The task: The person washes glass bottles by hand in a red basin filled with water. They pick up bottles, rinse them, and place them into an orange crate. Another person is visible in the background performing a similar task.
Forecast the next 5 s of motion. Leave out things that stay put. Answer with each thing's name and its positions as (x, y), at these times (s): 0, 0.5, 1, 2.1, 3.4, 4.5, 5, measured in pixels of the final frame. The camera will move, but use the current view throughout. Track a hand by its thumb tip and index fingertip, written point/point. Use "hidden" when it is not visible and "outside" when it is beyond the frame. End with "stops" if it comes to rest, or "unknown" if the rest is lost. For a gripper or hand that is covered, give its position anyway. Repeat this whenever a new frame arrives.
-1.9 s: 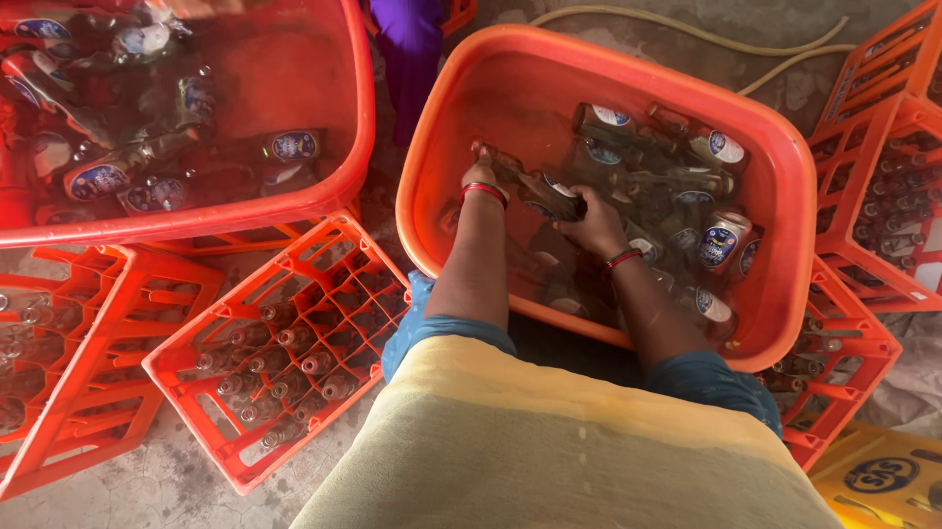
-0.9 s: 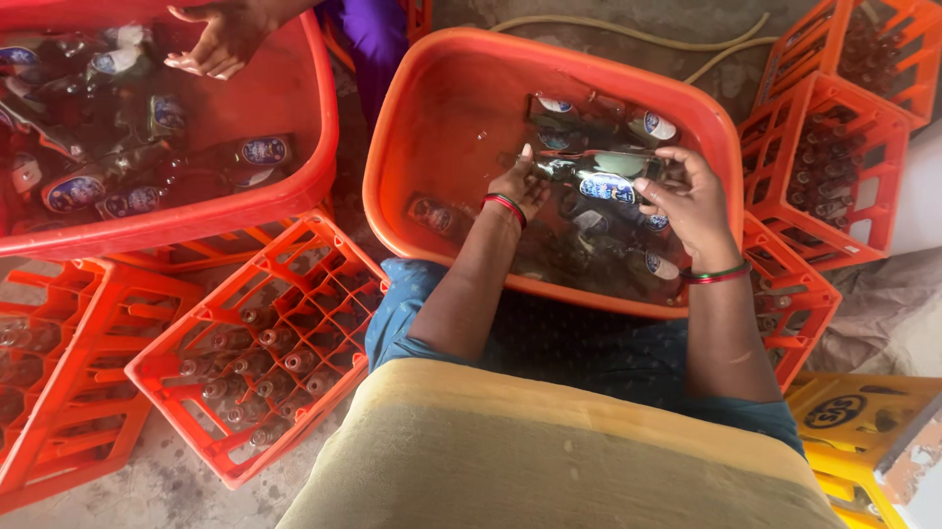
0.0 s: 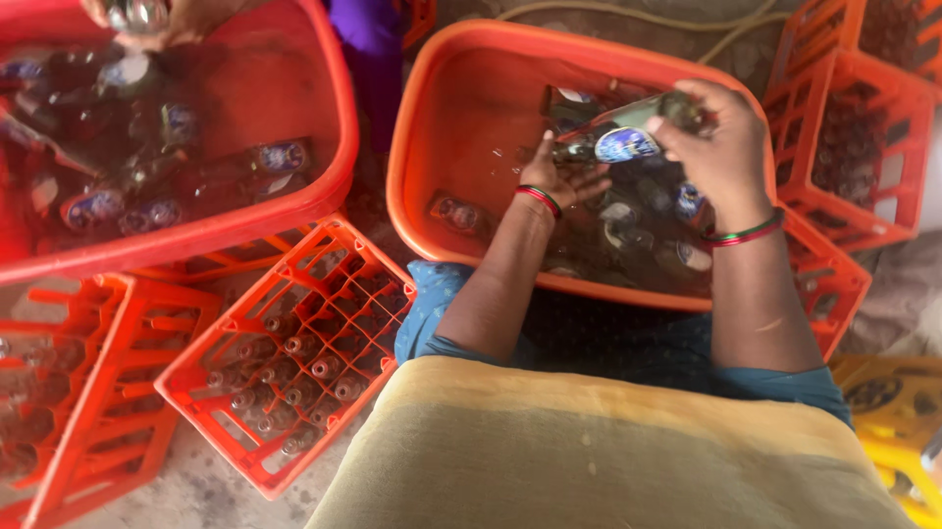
glass bottle with blue and white label: (630, 134) (774, 214) (744, 340) hidden hidden hidden hidden
glass bottle with blue and white label: (464, 217) (464, 217) hidden (509, 185) (616, 176) (636, 192) (641, 186)
left hand: (544, 129)/(573, 146) (799, 239)/(792, 191) (551, 186)/(542, 167) (506, 199)/(508, 168) (552, 159)/(546, 155) (561, 159)/(561, 160) (570, 165)/(563, 167)
right hand: (651, 125)/(668, 90) (747, 244)/(781, 220) (714, 343)/(736, 329) (756, 276)/(766, 268) (671, 167)/(647, 182) (681, 176)/(651, 186) (689, 179)/(667, 183)

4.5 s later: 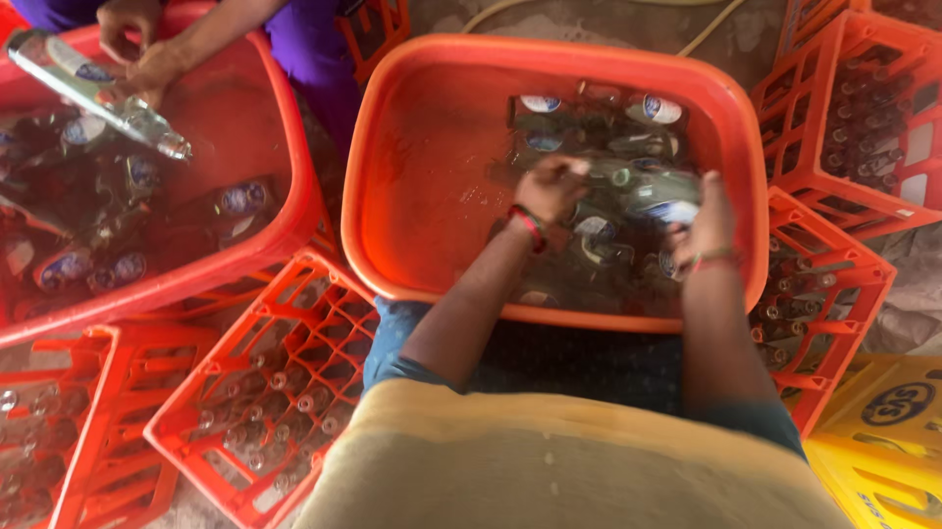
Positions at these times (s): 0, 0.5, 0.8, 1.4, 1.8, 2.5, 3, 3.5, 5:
glass bottle with blue and white label: (642, 193) (647, 186) (630, 191) (611, 194) (605, 184) (602, 191) (609, 162) (593, 159) (595, 161)
left hand: (561, 159)/(562, 159) (572, 165)/(566, 167) (578, 167)/(570, 156) (571, 174)/(565, 161) (552, 148)/(553, 151) (553, 149)/(529, 129) (527, 130)/(552, 118) (537, 136)/(564, 132) (544, 141)/(564, 148)
right hand: (693, 169)/(663, 179) (703, 171)/(680, 176) (699, 175)/(677, 179) (697, 170)/(673, 180) (679, 168)/(668, 175) (671, 176)/(632, 195) (646, 199)/(684, 154) (638, 193)/(685, 147) (639, 188)/(691, 140)

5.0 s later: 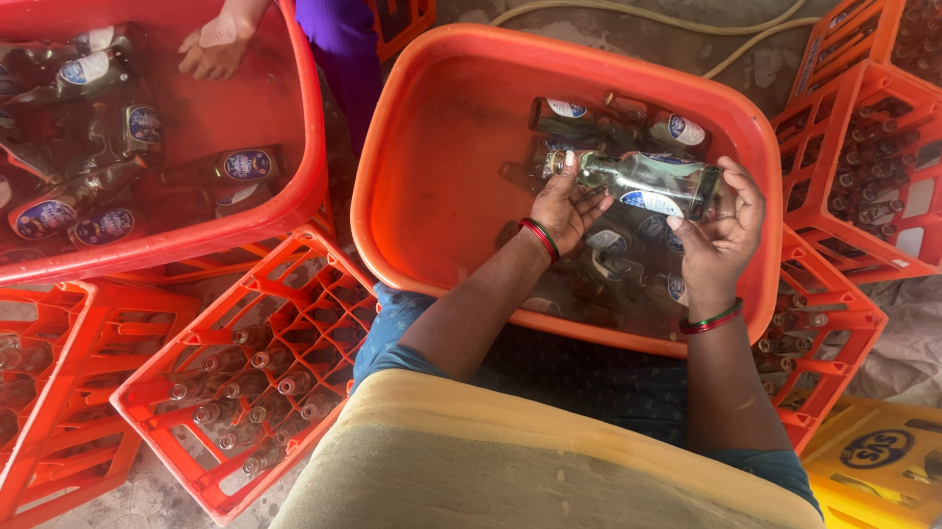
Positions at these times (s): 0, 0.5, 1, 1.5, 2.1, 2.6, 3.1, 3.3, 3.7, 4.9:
left hand: (571, 156)/(586, 166) (572, 159)/(588, 168) (572, 158)/(590, 169) (573, 155)/(593, 167) (575, 158)/(595, 170) (577, 159)/(597, 171) (585, 164)/(607, 177) (581, 164)/(607, 183) (574, 151)/(603, 169) (563, 141)/(590, 150)
right hand: (666, 213)/(726, 173) (667, 213)/(724, 176) (668, 212)/(723, 174) (670, 210)/(726, 172) (674, 205)/(710, 165) (677, 204)/(715, 163) (686, 198)/(725, 158) (683, 198)/(717, 161) (677, 189)/(709, 160) (679, 194)/(721, 156)

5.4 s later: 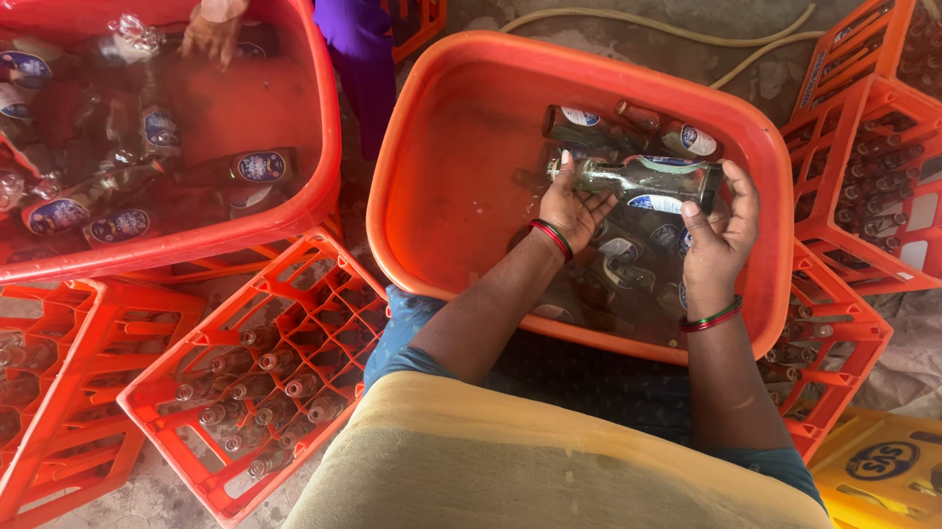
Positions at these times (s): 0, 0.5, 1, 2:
right hand: (687, 202)/(729, 166) (709, 202)/(730, 179) (694, 206)/(710, 183) (691, 201)/(723, 173)

